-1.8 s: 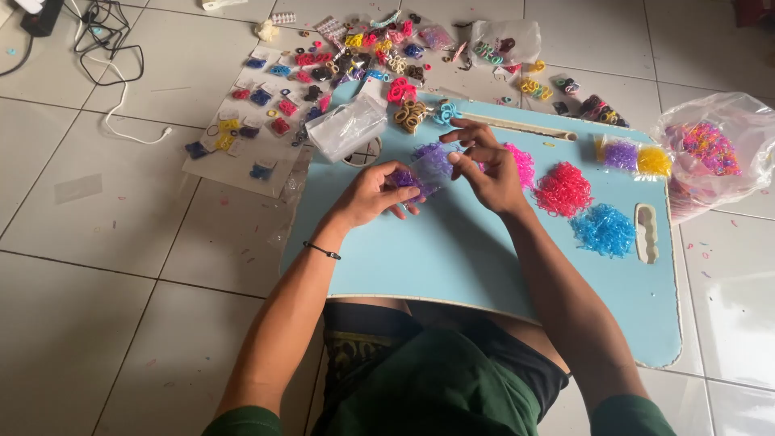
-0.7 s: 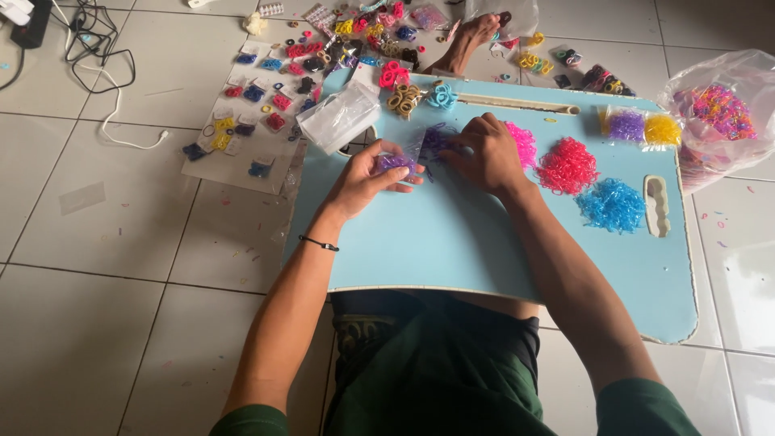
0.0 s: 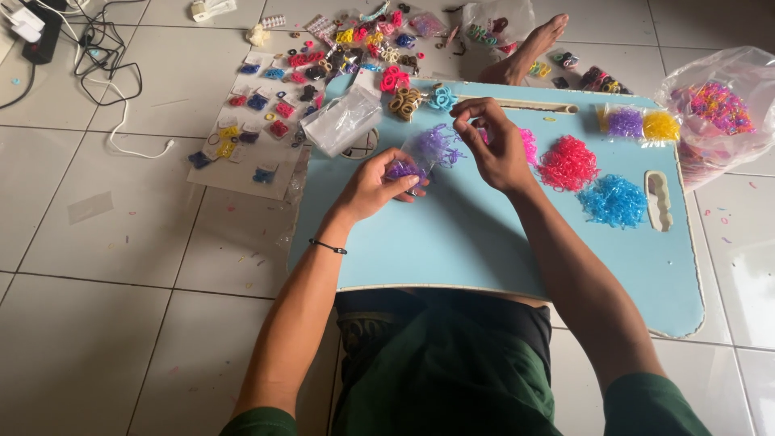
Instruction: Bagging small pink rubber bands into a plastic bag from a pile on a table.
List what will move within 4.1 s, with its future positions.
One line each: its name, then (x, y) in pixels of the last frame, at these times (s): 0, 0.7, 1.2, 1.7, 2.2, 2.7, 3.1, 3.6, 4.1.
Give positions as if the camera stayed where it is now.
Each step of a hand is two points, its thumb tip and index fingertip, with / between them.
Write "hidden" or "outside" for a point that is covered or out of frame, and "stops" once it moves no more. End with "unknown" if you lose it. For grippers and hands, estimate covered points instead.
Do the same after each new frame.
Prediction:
left hand: (415, 179)/(414, 167) (408, 166)/(406, 152) (406, 165)/(405, 152) (414, 179)/(413, 163) (407, 173)/(406, 153) (407, 164)/(404, 150) (412, 171)/(409, 156) (409, 167)/(406, 154) (407, 166)/(405, 153)
right hand: (456, 125)/(455, 123) (448, 158)/(458, 149) (449, 151)/(451, 146) (439, 126)/(438, 120) (460, 116)/(452, 109) (447, 138)/(447, 132) (453, 110)/(450, 103) (445, 125)/(441, 118) (434, 134)/(438, 130)

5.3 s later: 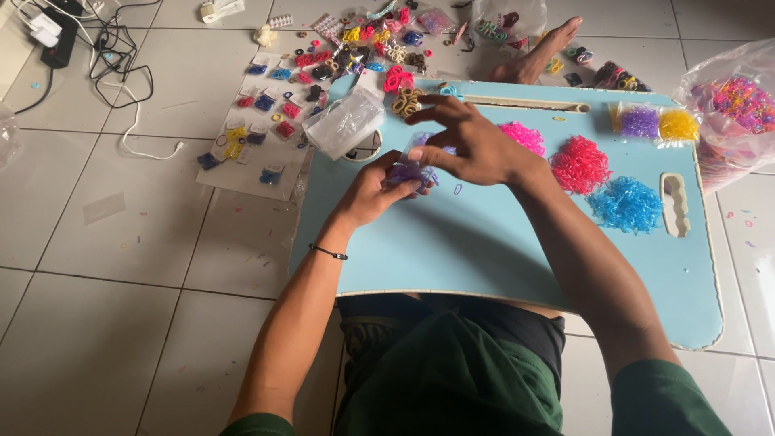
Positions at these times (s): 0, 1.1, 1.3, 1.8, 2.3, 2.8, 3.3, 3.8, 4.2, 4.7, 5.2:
right hand: (418, 158)/(434, 165) (449, 139)/(455, 134) (450, 116)/(449, 112) (420, 142)/(425, 142) (410, 174)/(416, 166) (419, 187)/(428, 183) (412, 171)/(427, 168) (411, 154)/(427, 167) (411, 170)/(431, 178) (421, 184)/(421, 174) (447, 147)/(449, 142)

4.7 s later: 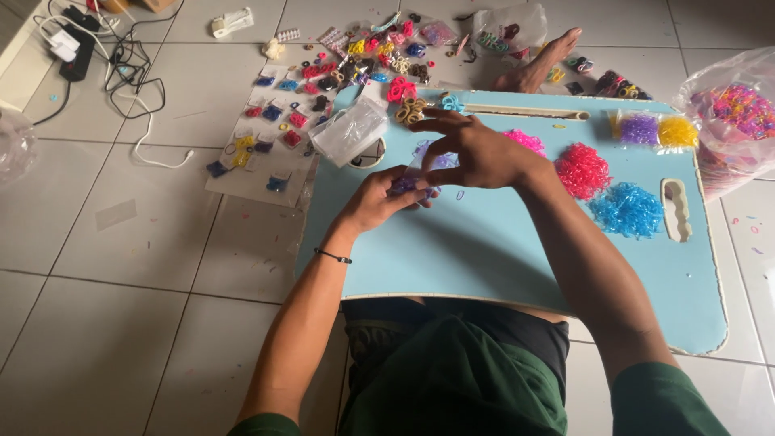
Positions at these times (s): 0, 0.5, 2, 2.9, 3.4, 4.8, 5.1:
small clear plastic bag of purple bands: (408, 182) (405, 172) (403, 167) (406, 174) (403, 170) (374, 159) (373, 160)
pile of purple rubber bands: (436, 155) (436, 155) (436, 155) (436, 155) (436, 155) hidden (421, 200)
left hand: (425, 193)/(428, 184) (417, 184)/(417, 169) (412, 180)/(412, 166) (420, 189)/(420, 176) (416, 183)/(414, 170) (386, 160)/(381, 152) (386, 160)/(381, 151)
right hand: (423, 186)/(423, 177) (448, 150)/(450, 146) (441, 162)/(441, 146) (428, 143)/(423, 138) (433, 135)/(431, 127) (403, 195)/(401, 161) (440, 193)/(433, 170)

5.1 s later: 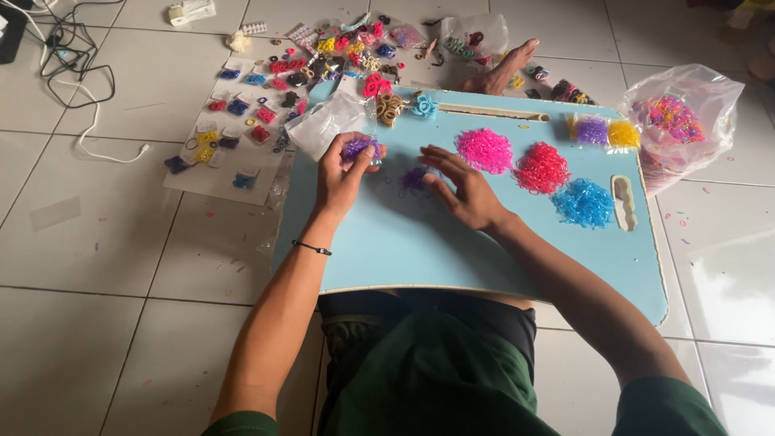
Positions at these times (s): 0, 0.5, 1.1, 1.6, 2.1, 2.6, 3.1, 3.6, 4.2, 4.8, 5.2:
small clear plastic bag of purple bands: (361, 147) (363, 145) (370, 148) (385, 162) (379, 157) (375, 151) (383, 156) (401, 170) (401, 177) (402, 176) (371, 146)
left hand: (374, 147)/(369, 139) (375, 145)/(370, 136) (380, 150)/(376, 143) (403, 176)/(397, 164) (395, 166)/(390, 153) (389, 160)/(386, 146) (397, 167)/(395, 153) (412, 182)/(410, 173) (411, 192)/(413, 173) (409, 191)/(408, 173) (382, 151)/(378, 138)
right hand: (427, 181)/(419, 159) (407, 182)/(407, 155) (425, 173)/(426, 171) (430, 120)/(430, 116) (432, 139)/(429, 129) (424, 168)/(424, 165) (438, 152)/(436, 148) (438, 151)/(429, 148) (421, 177)/(416, 181) (425, 176)/(412, 172) (425, 171)/(429, 154)

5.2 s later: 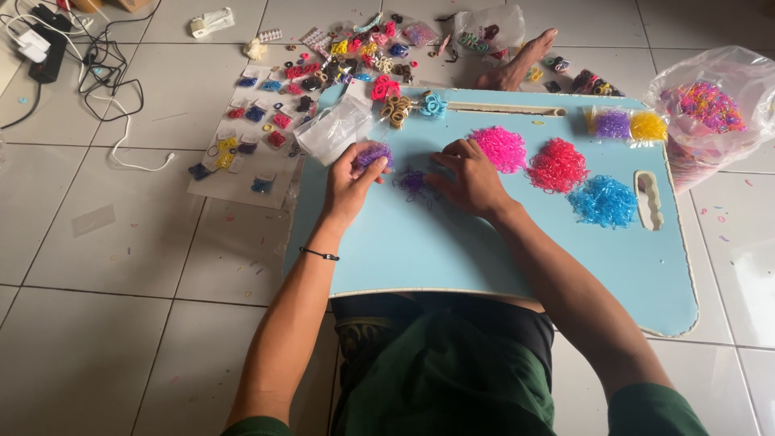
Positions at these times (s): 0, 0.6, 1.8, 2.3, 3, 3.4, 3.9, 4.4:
small clear plastic bag of purple bands: (374, 155) (378, 160) (405, 185) (393, 169) (379, 158) (386, 162) (403, 177) (403, 182)
left hand: (385, 160)/(381, 147) (389, 165)/(385, 151) (416, 200)/(412, 182) (410, 179)/(404, 163) (390, 164)/(385, 151) (399, 173)/(394, 157) (413, 190)/(409, 179) (415, 196)/(410, 183)
right hand: (430, 178)/(434, 160) (436, 170)/(435, 166) (421, 192)/(414, 189) (441, 150)/(439, 131) (427, 170)/(427, 167) (437, 155)/(437, 151) (435, 161)/(426, 159) (439, 169)/(424, 177)

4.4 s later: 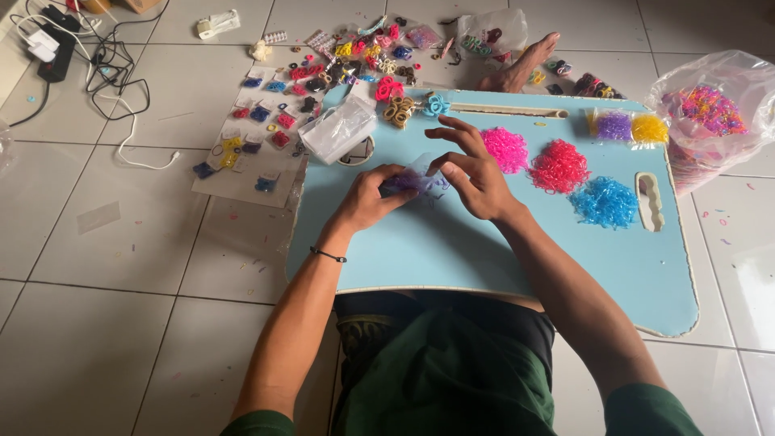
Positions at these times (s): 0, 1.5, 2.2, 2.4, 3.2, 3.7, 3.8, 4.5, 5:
small clear plastic bag of purple bands: (406, 180) (412, 184) (383, 156) (385, 155) (402, 175) (407, 179) stops
left hand: (417, 194)/(413, 181) (420, 203)/(414, 190) (394, 164)/(388, 155) (395, 166)/(389, 154) (414, 184)/(410, 174) (415, 191)/(411, 178) (416, 194)/(414, 177) stops
right hand: (442, 167)/(426, 175) (432, 177)/(424, 175) (424, 182)/(431, 159) (422, 180)/(427, 172) (446, 150)/(446, 150) (433, 172)/(430, 173) (429, 179)/(435, 186) (431, 187)/(420, 184) (444, 178)/(424, 182)

